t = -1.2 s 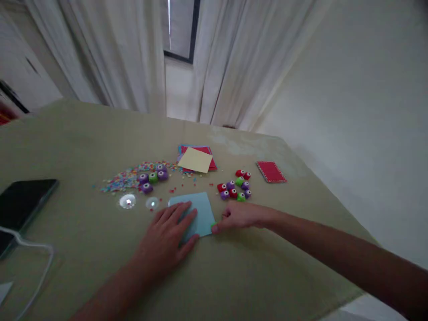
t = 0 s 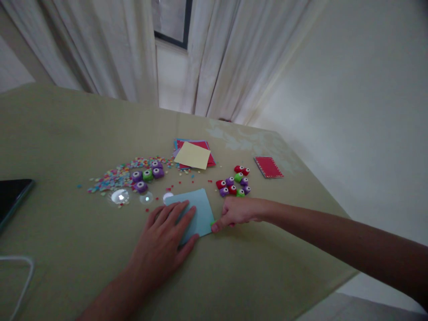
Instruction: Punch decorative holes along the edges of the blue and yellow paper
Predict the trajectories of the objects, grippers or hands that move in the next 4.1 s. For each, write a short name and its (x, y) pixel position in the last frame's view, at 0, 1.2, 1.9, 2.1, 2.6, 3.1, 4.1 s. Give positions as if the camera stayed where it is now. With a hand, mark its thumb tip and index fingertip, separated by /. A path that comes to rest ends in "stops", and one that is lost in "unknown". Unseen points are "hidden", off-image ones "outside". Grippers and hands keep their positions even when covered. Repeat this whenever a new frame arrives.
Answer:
light blue paper sheet: (195, 211) (195, 211) (187, 215) (188, 215) (190, 213) (189, 210) (188, 223)
green craft punch: (213, 224) (233, 203) stops
purple craft punch: (141, 186) (135, 188) (213, 213) (208, 216) (207, 208) (204, 214) (204, 216)
left hand: (192, 231)/(195, 210) (193, 242)/(196, 219) (187, 228)/(187, 207) (186, 228)/(188, 206) (186, 227)/(189, 203) stops
right hand: (209, 234)/(231, 227) (125, 195)/(134, 184) (205, 218)/(204, 211) (207, 223)/(201, 213) (207, 214)/(205, 208) (203, 222)/(202, 213) (203, 214)/(204, 209)

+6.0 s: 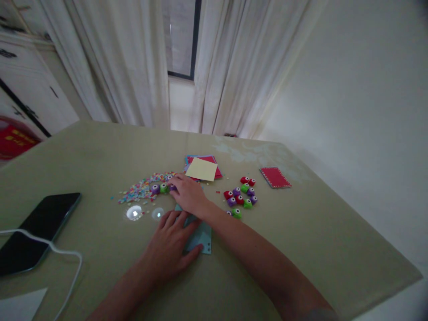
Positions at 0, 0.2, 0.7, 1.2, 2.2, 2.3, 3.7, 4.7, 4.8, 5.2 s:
light blue paper sheet: (199, 235) (199, 235) (199, 222) (201, 219) (201, 217) (201, 218) (199, 225) stops
purple craft punch: (173, 188) (187, 189) (214, 221) (213, 220) (208, 227) (208, 226) (208, 227) (227, 208) (228, 206) (235, 199)
left hand: (196, 241)/(201, 222) (199, 242)/(200, 222) (197, 235)/(200, 215) (198, 234)/(200, 213) (198, 236)/(200, 211) (198, 235)/(200, 210) (197, 235)/(199, 212) (196, 234)/(199, 211) (195, 234)/(199, 211) (201, 243)/(202, 223)
right hand: (170, 191)/(166, 187) (184, 190)/(183, 184) (212, 222)/(211, 219) (214, 225)/(213, 217) (211, 229)/(206, 223) (210, 229)/(206, 223) (204, 228)/(216, 221) (225, 200)/(221, 192) (226, 197)/(222, 189) (166, 191)/(160, 183)

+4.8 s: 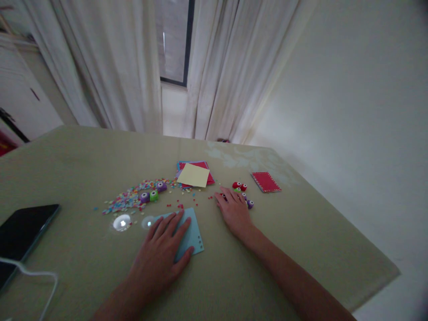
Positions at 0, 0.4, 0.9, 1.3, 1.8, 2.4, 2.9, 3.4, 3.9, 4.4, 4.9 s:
purple craft punch: (221, 212) (228, 204) stops
green craft punch: (154, 195) (154, 196) (199, 216) (205, 230) (206, 228) (204, 229) (202, 232) stops
left hand: (187, 244)/(192, 220) (193, 254)/(194, 232) (191, 246)/(194, 223) stops
right hand: (218, 203)/(215, 195) (156, 200)/(151, 192) (203, 222)/(201, 214) (207, 238)/(205, 226) (205, 236)/(203, 222) (204, 234)/(200, 225) (204, 237)/(201, 228) (203, 239)/(200, 231) (193, 233)/(205, 229) (196, 235)/(209, 228) (197, 232)/(210, 225)

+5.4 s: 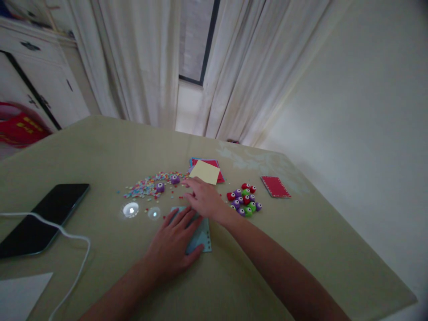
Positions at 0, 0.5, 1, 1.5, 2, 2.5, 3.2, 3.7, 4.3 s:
purple craft punch: (175, 179) (203, 196) (214, 220) (213, 224) (213, 223) (211, 225) stops
right hand: (186, 194)/(180, 184) (200, 199)/(200, 190) (214, 226)/(211, 216) (214, 229)/(210, 220) (214, 228)/(211, 219) (215, 228)/(209, 221) (214, 229)/(210, 221) (215, 229)/(211, 220) (208, 225)/(215, 222)

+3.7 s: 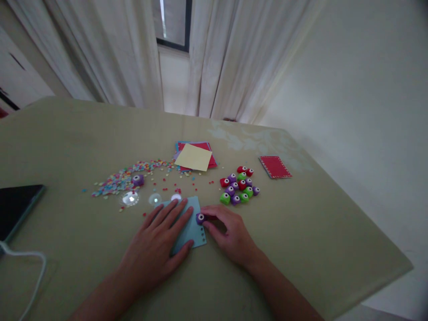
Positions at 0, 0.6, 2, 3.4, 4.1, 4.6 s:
purple craft punch: (201, 218) (200, 218) (213, 193) stops
purple craft punch: (138, 180) (138, 180) (137, 181) (206, 214) (206, 215) (201, 216)
left hand: (187, 238)/(194, 209) (189, 238)/(194, 210) (188, 246)/(195, 220) (189, 240)/(194, 210) stops
right hand: (204, 223)/(198, 214) (197, 218)/(206, 214) (140, 185)/(128, 177) (208, 221)/(205, 213) (207, 223)/(204, 215) (205, 221)/(200, 210)

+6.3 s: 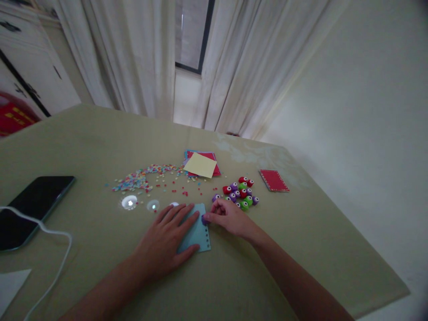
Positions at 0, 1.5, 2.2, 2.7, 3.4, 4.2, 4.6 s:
light blue paper sheet: (194, 230) (194, 230) (194, 230) (194, 230) (195, 230) (201, 240) (210, 265)
left hand: (195, 242)/(201, 214) (196, 243)/(200, 214) (195, 242)/(198, 213) (195, 242)/(202, 214) (193, 242)/(202, 212) (197, 252)/(209, 222) (207, 260)/(224, 241)
right hand: (202, 217)/(211, 215) (200, 218)/(219, 223) (202, 216)/(221, 221) (210, 204)/(208, 201) (207, 205)/(203, 201) (222, 195)/(217, 188) (243, 182)/(242, 173)

